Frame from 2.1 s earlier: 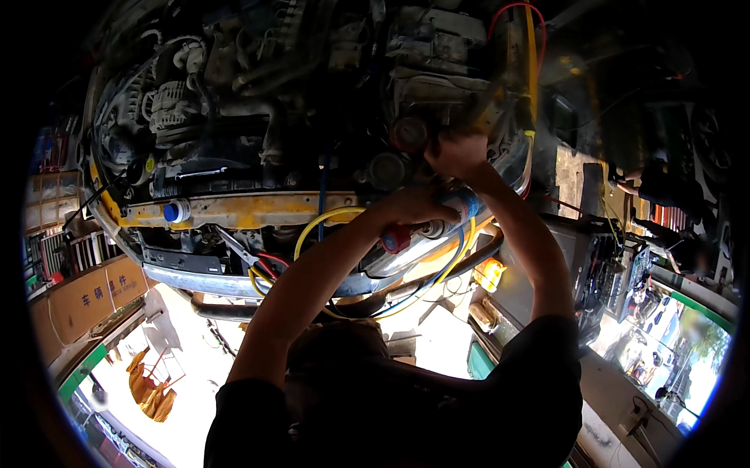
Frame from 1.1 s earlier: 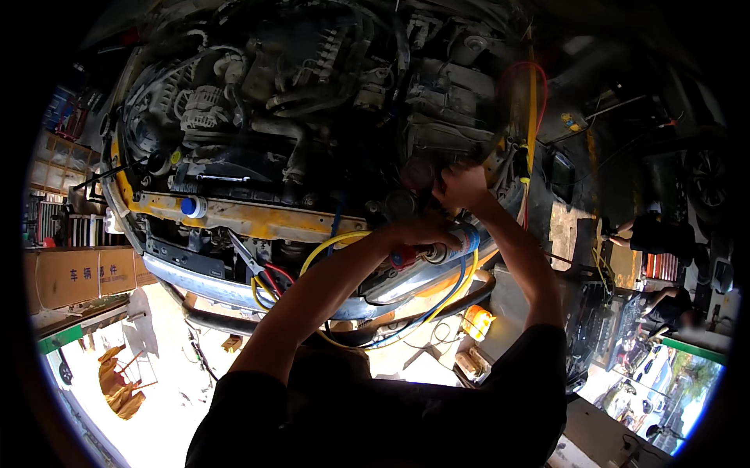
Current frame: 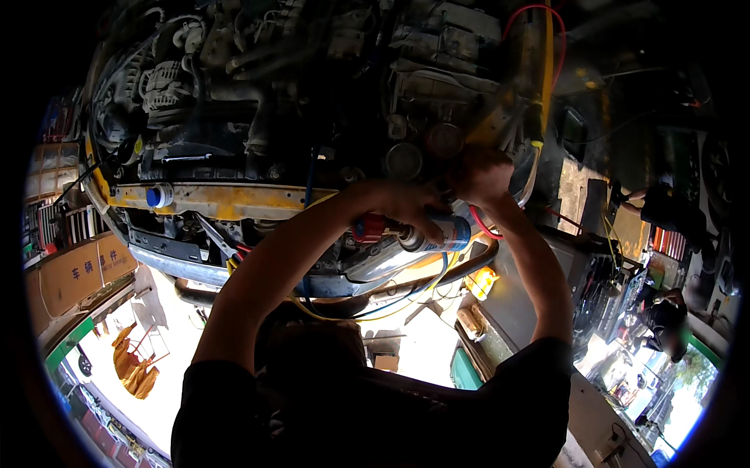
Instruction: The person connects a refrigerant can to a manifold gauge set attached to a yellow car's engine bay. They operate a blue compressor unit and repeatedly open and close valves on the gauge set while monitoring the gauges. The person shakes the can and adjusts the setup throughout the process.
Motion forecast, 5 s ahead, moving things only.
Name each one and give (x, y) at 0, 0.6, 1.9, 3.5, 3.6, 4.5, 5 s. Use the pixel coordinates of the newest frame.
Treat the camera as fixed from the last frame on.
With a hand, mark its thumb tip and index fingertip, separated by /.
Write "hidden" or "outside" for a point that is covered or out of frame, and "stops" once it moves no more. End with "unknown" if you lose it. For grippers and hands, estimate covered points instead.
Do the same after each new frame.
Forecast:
blue refrigerant can: (445, 232) (444, 235) (454, 256) (88, 394) (88, 395) (98, 403) (100, 403)
manifold gauge set with red and blue knobs: (430, 161) (431, 161) (416, 188) (431, 159) (430, 159) (433, 163) (432, 164)
yellow charging hose: (346, 321) (348, 325) (325, 251) (323, 358) (322, 358) (310, 374) (308, 374)
left hand: (439, 246)/(444, 217) (442, 253)/(449, 218) (385, 154)/(389, 118) (109, 433)/(94, 364) (109, 429)/(95, 366) (118, 428)/(107, 383) (116, 430)/(106, 386)
right hand: (460, 161)/(468, 165) (455, 165)/(468, 163) (492, 262)/(451, 221) (451, 161)/(465, 156) (451, 162)/(465, 155) (458, 166)/(464, 152) (456, 163)/(463, 158)

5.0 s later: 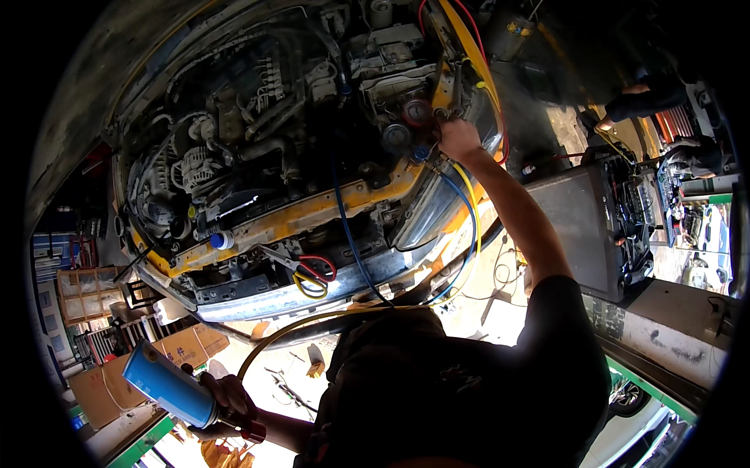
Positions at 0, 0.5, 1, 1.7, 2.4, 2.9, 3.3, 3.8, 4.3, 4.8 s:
blue refrigerant can: (170, 385) (172, 385) (166, 378) (164, 375) (165, 375) (165, 362) stops
left hand: (185, 416)/(181, 366) (186, 411)/(184, 364) (184, 413)/(179, 354) (181, 416)/(179, 358) (184, 417)/(185, 361) (184, 410)/(183, 350) (184, 413)/(181, 353) (186, 414)/(181, 350) (183, 407)/(181, 343) (184, 406)/(182, 344)
right hand: (437, 132)/(440, 126) (436, 131)/(440, 121) (443, 272)/(437, 259) (441, 355)/(401, 326) stops

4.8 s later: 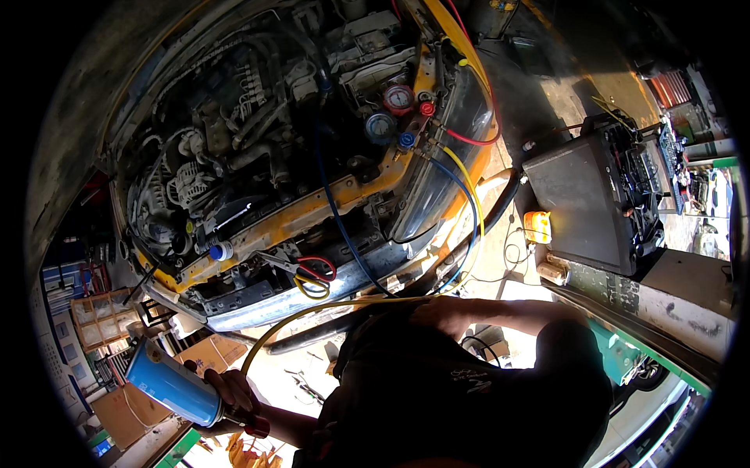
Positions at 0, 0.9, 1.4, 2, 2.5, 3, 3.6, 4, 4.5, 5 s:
blue refrigerant can: (172, 383) (173, 387) (173, 385) (171, 389) (167, 382) (170, 389) (166, 410) (174, 412) stops
left hand: (192, 418)/(185, 359) (196, 417)/(184, 363) (195, 421)/(186, 367) (187, 425)/(182, 370) (185, 419)/(178, 367) (186, 424)/(181, 368) (185, 441)/(173, 378) (188, 425)/(178, 374) (192, 425)/(186, 390) (197, 439)/(189, 396)
right hand: (452, 345)/(410, 320) (455, 345)/(409, 320) (426, 243)/(422, 225) (424, 117)/(426, 106) (424, 115)/(424, 107) (425, 114)/(418, 103) (437, 230)/(425, 209) (437, 352)/(407, 325) stops

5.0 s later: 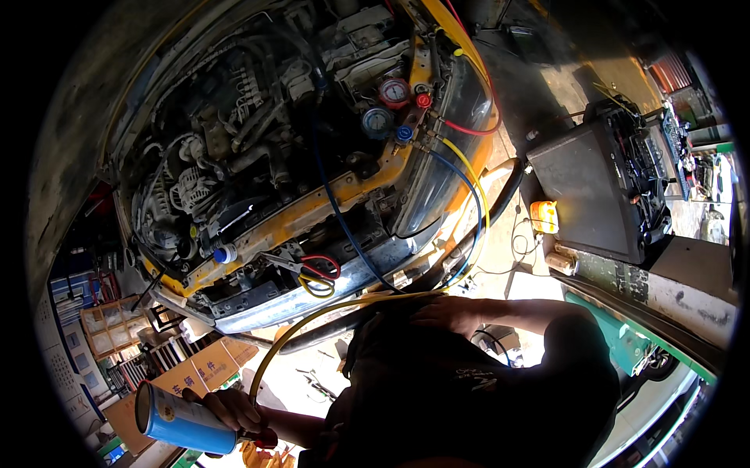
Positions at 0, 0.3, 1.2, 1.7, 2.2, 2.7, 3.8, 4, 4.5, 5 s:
blue refrigerant can: (185, 421) (187, 422) (186, 418) (186, 419) (184, 417) (187, 420) (182, 385) (180, 401) (177, 388) (187, 388)
left hand: (206, 442)/(196, 401) (206, 441)/(186, 387) (201, 432)/(182, 375) (198, 426)/(191, 388) (198, 422)/(189, 387) (205, 437)/(190, 393) (201, 427)/(192, 363) (200, 416)/(210, 382) (196, 408)/(195, 353) (202, 422)/(196, 356)

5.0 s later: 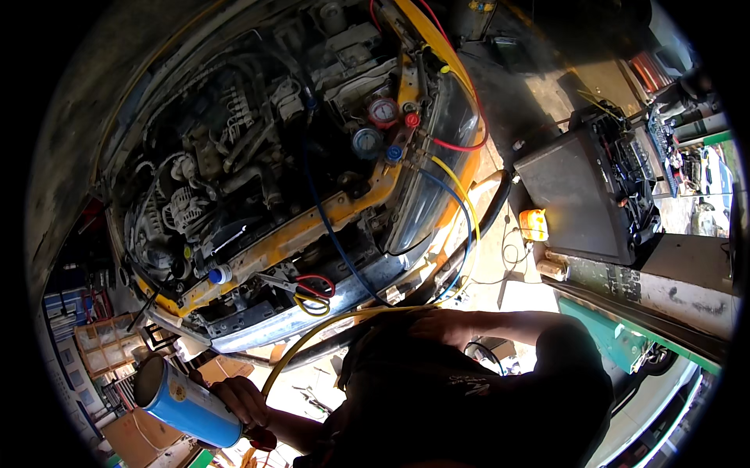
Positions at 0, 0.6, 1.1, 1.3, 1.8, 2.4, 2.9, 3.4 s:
blue refrigerant can: (189, 405) (195, 349) (212, 321) (205, 331) (235, 312) (219, 314) (224, 319) (228, 319)
yellow charging hose: (384, 309) (386, 309) (398, 311) (411, 316) (410, 320) (403, 319) (403, 322) (411, 318)
left hand: (205, 438)/(198, 373) (187, 388)/(218, 356) (193, 354)/(225, 315) (189, 371)/(229, 350) (219, 359)/(249, 323) (213, 351)/(242, 346) (212, 354)/(249, 352) (205, 362)/(247, 319)
right hand: (447, 355)/(410, 335) (449, 355)/(411, 333) (441, 361)/(408, 335) stops

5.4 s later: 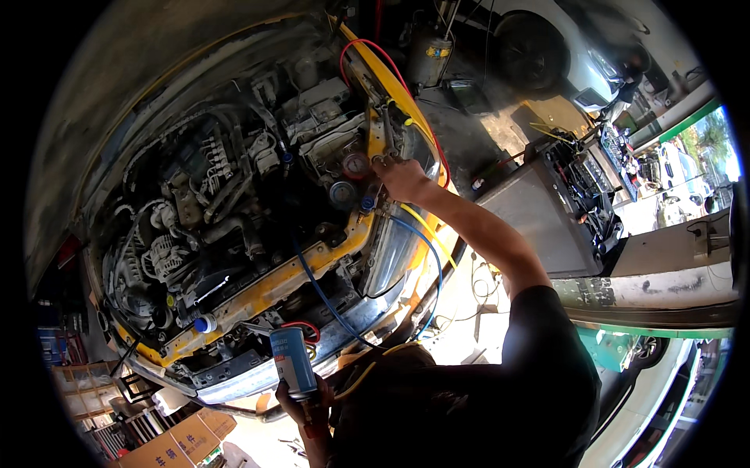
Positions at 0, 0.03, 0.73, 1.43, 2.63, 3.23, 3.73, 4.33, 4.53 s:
blue refrigerant can: (293, 362) (291, 359) (306, 353) (312, 315) (382, 203) (385, 209) (287, 365) (315, 386) (318, 386)
yellow charging hose: (408, 344) (408, 344) (411, 348) (408, 344) (418, 272) (437, 303) (425, 335) (440, 338) (439, 333)
left hand: (273, 369)/(298, 350) (273, 364)/(294, 345) (288, 370)/(318, 356) (304, 333)/(328, 321) (378, 212)/(384, 207) (382, 220)/(385, 212) (284, 375)/(300, 360) (317, 396)/(323, 385) (318, 394)/(324, 384)
right hand: (392, 183)/(379, 162) (392, 183)/(379, 162) (383, 184)/(381, 180) (377, 173)/(388, 167) (390, 177)/(391, 166) (396, 174)/(402, 169) (408, 198)/(404, 200) (396, 190)/(394, 189) (396, 188)/(394, 189)

